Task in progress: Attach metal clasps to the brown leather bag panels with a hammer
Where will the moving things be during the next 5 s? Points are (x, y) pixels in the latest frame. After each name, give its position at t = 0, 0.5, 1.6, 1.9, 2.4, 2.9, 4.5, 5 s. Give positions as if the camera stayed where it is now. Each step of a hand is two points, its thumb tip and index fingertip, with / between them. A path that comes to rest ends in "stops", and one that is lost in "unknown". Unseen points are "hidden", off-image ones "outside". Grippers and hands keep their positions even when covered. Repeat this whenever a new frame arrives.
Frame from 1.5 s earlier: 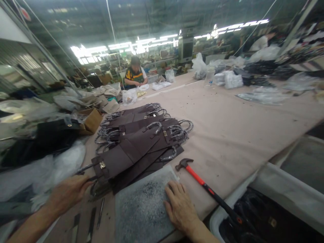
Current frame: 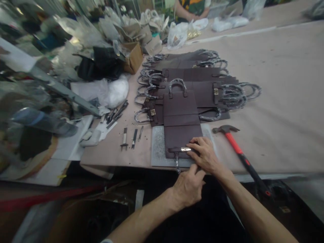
two-pronged steel punch: (125, 138) (127, 133) (152, 144) (147, 146) (159, 147) (157, 148) hidden hidden
left hand: (204, 183)/(207, 175) (138, 138)/(138, 136) (159, 145)/(154, 141) (155, 147)/(154, 144) (166, 146)/(166, 145) (166, 146)/(165, 145) unknown

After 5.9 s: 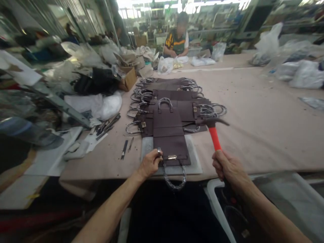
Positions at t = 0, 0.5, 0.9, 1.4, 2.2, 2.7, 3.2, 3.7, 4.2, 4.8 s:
claw hammer with red and black handle: (217, 144) (197, 150) (184, 161) (214, 154) (213, 159) stops
two-pronged steel punch: (159, 153) (160, 151) (160, 156) (158, 154) (156, 158) (169, 152) (171, 150) stops
left hand: (160, 157)/(163, 155) (159, 157)/(162, 156) (160, 157)/(162, 157) (160, 158)/(163, 155) (160, 157)/(160, 156) (177, 154)/(175, 152) (178, 154)/(178, 152) (180, 154)/(180, 152) stops
right hand: (215, 150)/(215, 159) (194, 160)/(198, 167) (192, 165)/(199, 172) (212, 158)/(214, 163) (180, 159)/(178, 154) (193, 161)/(189, 161) (191, 166)/(185, 164) stops

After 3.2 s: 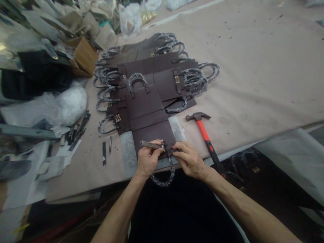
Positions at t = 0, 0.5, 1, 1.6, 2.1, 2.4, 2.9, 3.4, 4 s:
two-pronged steel punch: (152, 144) (153, 144) (154, 144) (156, 145) (154, 143) (155, 145) (160, 148) (164, 149) (167, 146)
left hand: (161, 147)/(160, 145) (164, 147)/(163, 145) (163, 147)/(163, 144) (163, 147)/(164, 145) (162, 146)/(164, 145) (164, 147)/(165, 146) (166, 149)/(167, 147) (167, 149)/(169, 147) (168, 150)/(171, 147)
right hand: (179, 157)/(172, 156) (178, 157)/(172, 155) (178, 156)/(172, 155) (178, 157)/(172, 156) (178, 158)/(172, 158) (178, 158)/(171, 155) (179, 158)/(172, 155) (180, 158)/(174, 155) (202, 141)/(205, 139)

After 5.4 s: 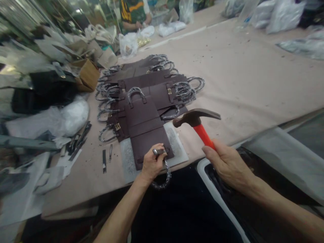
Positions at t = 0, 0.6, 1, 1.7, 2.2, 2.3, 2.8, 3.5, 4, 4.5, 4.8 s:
claw hammer with red and black handle: (208, 142) (205, 148) (204, 151) (196, 147) (193, 137) (193, 137) (193, 137) (193, 137) (193, 137) (194, 139) (195, 141)
two-pronged steel punch: (159, 152) (159, 152) (158, 152) (158, 155) (160, 162) (160, 162) (158, 160) (159, 153) (160, 153) (164, 148) (162, 149)
right hand: (204, 147)/(212, 156) (202, 150)/(207, 158) (200, 153)/(204, 160) (193, 148)/(196, 154) (165, 146)/(168, 146) (165, 146)/(167, 145) (166, 145)/(166, 143) (168, 145)/(166, 142) (167, 145)/(165, 143) (196, 146)/(197, 141) (191, 148)/(193, 147)

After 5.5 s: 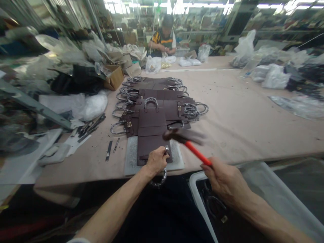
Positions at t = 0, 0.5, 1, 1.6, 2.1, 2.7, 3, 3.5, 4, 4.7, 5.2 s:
claw hammer with red and black handle: (200, 155) (198, 152) (192, 147) stops
two-pronged steel punch: (166, 151) (168, 150) (165, 151) (153, 142) (111, 149) (118, 150) stops
left hand: (166, 156)/(167, 155) (166, 156)/(168, 155) (164, 155)/(167, 153) (160, 146)/(160, 145) (119, 150)/(117, 154) (145, 157)/(145, 158) (145, 159)/(147, 160) (140, 162)/(144, 165) (145, 162)/(150, 161) (109, 151)/(107, 151) (108, 153)/(103, 155)
right hand: (205, 163)/(211, 172) (202, 162)/(210, 169) (190, 152)/(191, 151) (169, 159)/(168, 150) (169, 159)/(168, 149) (164, 156)/(163, 157) (164, 157)/(163, 158) (167, 162)/(164, 164) (159, 159)/(159, 153) stops

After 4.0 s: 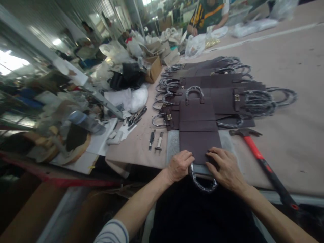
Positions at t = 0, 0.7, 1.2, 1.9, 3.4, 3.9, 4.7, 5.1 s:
flat black chisel punch: (151, 140) (151, 140) (150, 138) (155, 140) (192, 151) (192, 150) (193, 150) (196, 150)
left hand: (189, 161)/(194, 162) (151, 142)/(149, 142) (150, 144)/(147, 145) (158, 142)/(155, 138) (195, 154)/(195, 152) (195, 154)/(196, 152) (195, 153)/(196, 153) (197, 154)/(199, 153)
right hand: (207, 162)/(206, 155) (207, 161)/(205, 155) (206, 161)/(205, 155) (208, 163)/(206, 156) (208, 163)/(205, 155) (208, 163)/(206, 156) (208, 163)/(206, 155) (218, 161)/(215, 155)

